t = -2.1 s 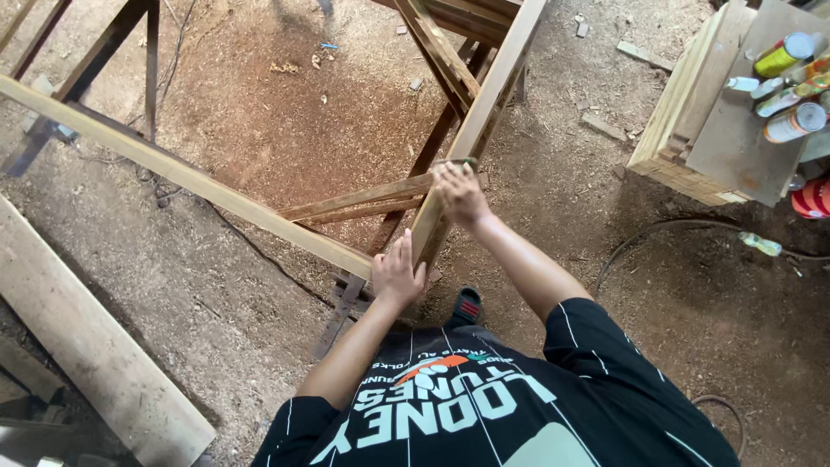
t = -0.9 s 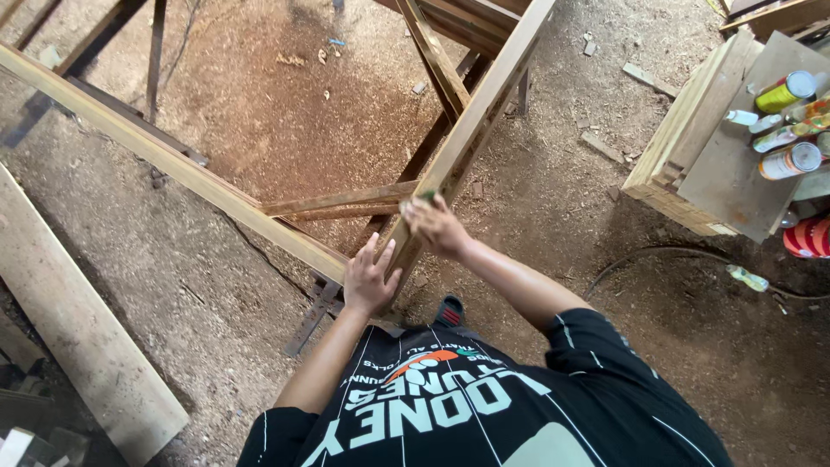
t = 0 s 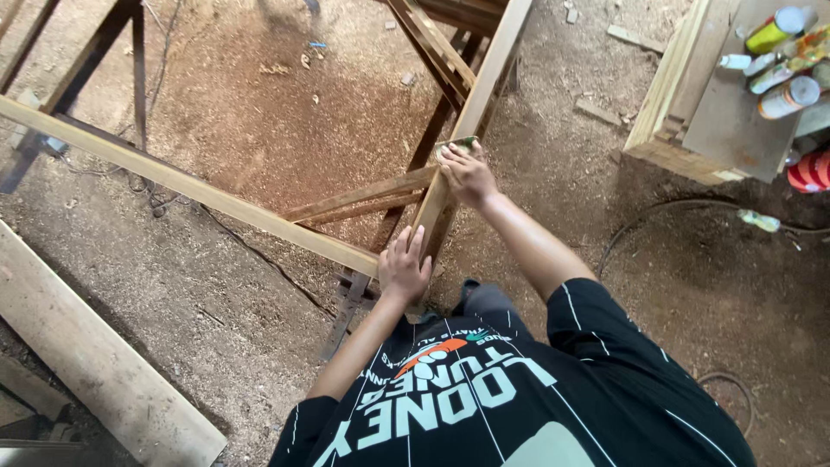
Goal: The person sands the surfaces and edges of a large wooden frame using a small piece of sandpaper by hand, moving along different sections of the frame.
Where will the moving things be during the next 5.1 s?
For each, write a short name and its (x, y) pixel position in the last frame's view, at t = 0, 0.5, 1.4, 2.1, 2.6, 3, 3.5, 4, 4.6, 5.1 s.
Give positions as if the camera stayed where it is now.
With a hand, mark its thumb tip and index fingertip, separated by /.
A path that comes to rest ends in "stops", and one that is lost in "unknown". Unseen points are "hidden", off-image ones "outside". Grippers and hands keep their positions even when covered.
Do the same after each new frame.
small green and white sandpaper piece: (458, 148) (471, 127) (487, 108) (513, 38) (519, 34) (491, 78) (469, 116) (480, 108) (487, 85) (508, 44)
left hand: (427, 260)/(419, 226) (429, 254)/(421, 223) (447, 166)/(432, 154) (442, 161)/(429, 152) (452, 159)/(434, 149) (456, 157)/(436, 150) (464, 171)/(440, 165) (468, 169)/(442, 164) (469, 163)/(448, 174) (488, 146)/(438, 133)
right hand: (443, 170)/(438, 160) (459, 146)/(450, 140) (483, 125)/(473, 118) (506, 58)/(498, 61) (506, 48)/(498, 55) (490, 90)/(487, 104) (472, 132)/(465, 132) (482, 115)/(473, 117) (490, 99)/(477, 98) (506, 56)/(503, 66)

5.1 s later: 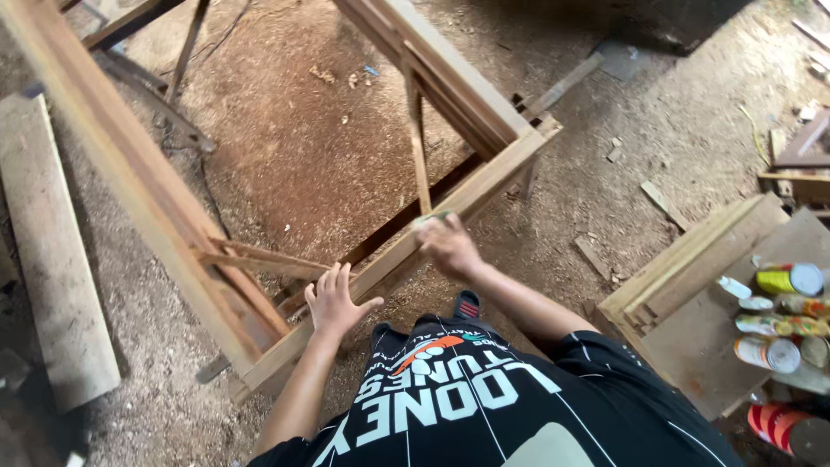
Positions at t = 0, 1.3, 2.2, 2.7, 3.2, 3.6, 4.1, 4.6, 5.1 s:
small green and white sandpaper piece: (433, 222) (488, 182) (458, 188) (489, 168) (495, 155) (524, 131) (531, 126) (557, 86) (510, 90)
left hand: (383, 297)/(348, 261) (444, 230)/(417, 220) (439, 234)/(415, 224) (441, 230)/(416, 222) (480, 186)/(467, 176) (489, 171)/(471, 167) (489, 169)/(473, 168) (489, 167)/(475, 167) (487, 170)/(474, 159)
right hand: (424, 234)/(423, 237) (480, 193)/(471, 192) (450, 194)/(453, 195) (477, 184)/(472, 185) (488, 172)/(489, 175) (507, 154)/(503, 145) (517, 149)/(512, 139) (558, 100)/(554, 104) (495, 109)/(495, 103)

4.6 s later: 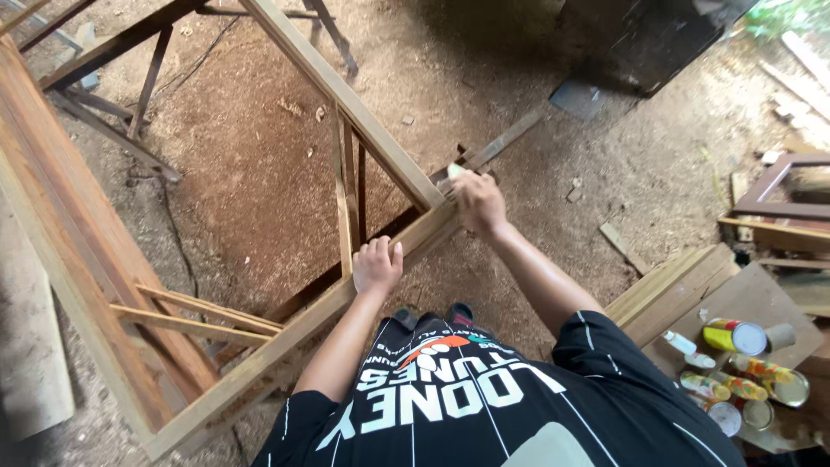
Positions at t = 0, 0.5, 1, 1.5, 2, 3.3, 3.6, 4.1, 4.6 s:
small green and white sandpaper piece: (459, 173) (427, 165) (419, 157) (412, 151) (414, 152) (386, 125) (422, 164) (430, 173) (433, 177)
left hand: (398, 246)/(387, 242) (394, 250)/(382, 237) (395, 250)/(385, 236) (398, 250)/(387, 239) (403, 245)/(383, 234) (413, 214)/(397, 211) (412, 218)/(397, 210) (409, 216)/(400, 216) (409, 213)/(401, 220)
right hand: (458, 187)/(458, 188) (412, 183)/(415, 175) (404, 171)/(408, 160) (401, 170)/(402, 165) (406, 174)/(402, 163) (388, 154)/(381, 145) (420, 189)/(408, 177) (420, 194)/(415, 180) (423, 201)/(419, 190)

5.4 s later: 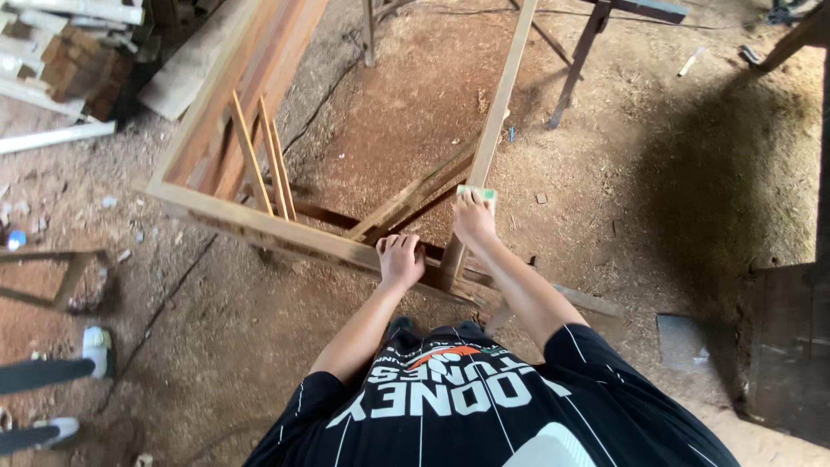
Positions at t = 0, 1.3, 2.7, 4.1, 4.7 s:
small green and white sandpaper piece: (477, 196) (467, 257) (490, 169) (474, 186) (489, 147)
left hand: (420, 251)/(418, 242) (428, 258)/(416, 243) (450, 254)/(443, 245) (466, 258)/(445, 244) (467, 250)/(439, 239)
right hand: (459, 221)/(460, 208) (451, 276)/(455, 264) (495, 194)/(476, 189) (483, 209)/(474, 202) (495, 166)/(481, 171)

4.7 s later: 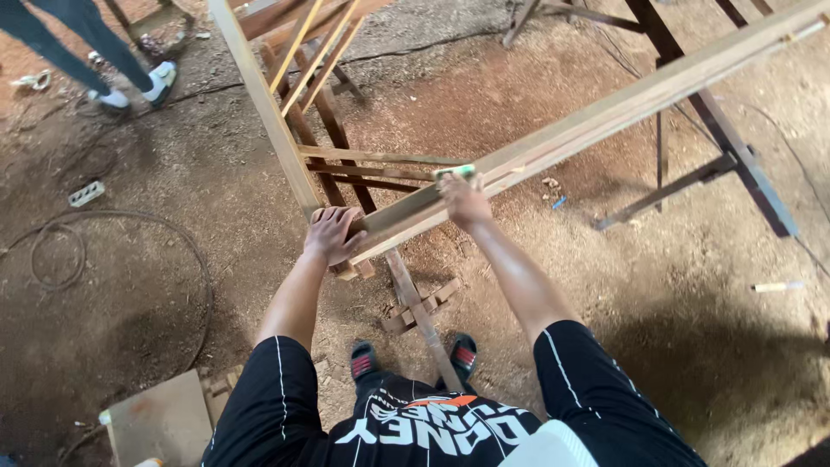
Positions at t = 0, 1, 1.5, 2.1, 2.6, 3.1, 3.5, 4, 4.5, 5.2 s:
small green and white sandpaper piece: (455, 174) (384, 206) (376, 202) (388, 202) (375, 207) (377, 204) (392, 199) (396, 199) (407, 192) (390, 192)
left hand: (366, 235)/(356, 209) (368, 240)/(352, 201) (366, 219)/(362, 203) (329, 206)/(315, 203) (329, 210)/(311, 209) (331, 209)/(309, 207) (332, 208)/(313, 206) (334, 207)/(315, 206) (336, 209)/(316, 207) (376, 213)/(343, 221)
right hand: (444, 191)/(434, 188) (385, 229)/(376, 223) (377, 228)/(379, 231) (384, 221)/(370, 216) (376, 226)/(362, 225) (380, 225)/(368, 220) (395, 223)/(384, 219) (402, 221)/(384, 216) (412, 216)/(396, 213) (407, 225)/(387, 215)

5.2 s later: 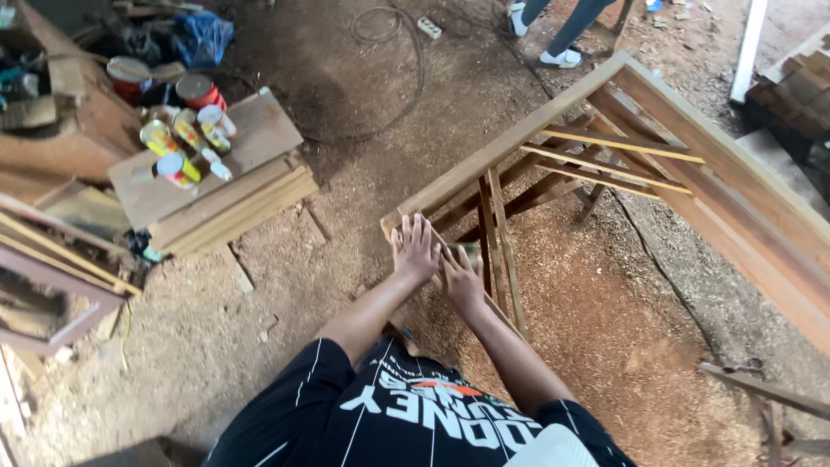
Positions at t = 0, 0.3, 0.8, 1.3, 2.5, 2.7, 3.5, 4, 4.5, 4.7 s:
small green and white sandpaper piece: (464, 256) (485, 298) (494, 304) (486, 291) (498, 326) (488, 309) (499, 301) (500, 302) (505, 313) (518, 338)
left hand: (439, 246)/(425, 218) (441, 251)/(428, 224) (450, 258)/(428, 225) (454, 270)/(428, 223) (452, 272)/(427, 222) (452, 269)/(429, 220) (470, 290)/(446, 254) (483, 310)/(449, 266) stops
right hand: (436, 277)/(443, 258) (465, 314)/(464, 297) (472, 321)/(471, 301) (469, 311)/(466, 293) (478, 337)/(479, 321) (467, 325)/(470, 307) (480, 319)/(481, 300) (489, 321)/(484, 300) (492, 332)/(490, 309) (504, 359)/(500, 335)

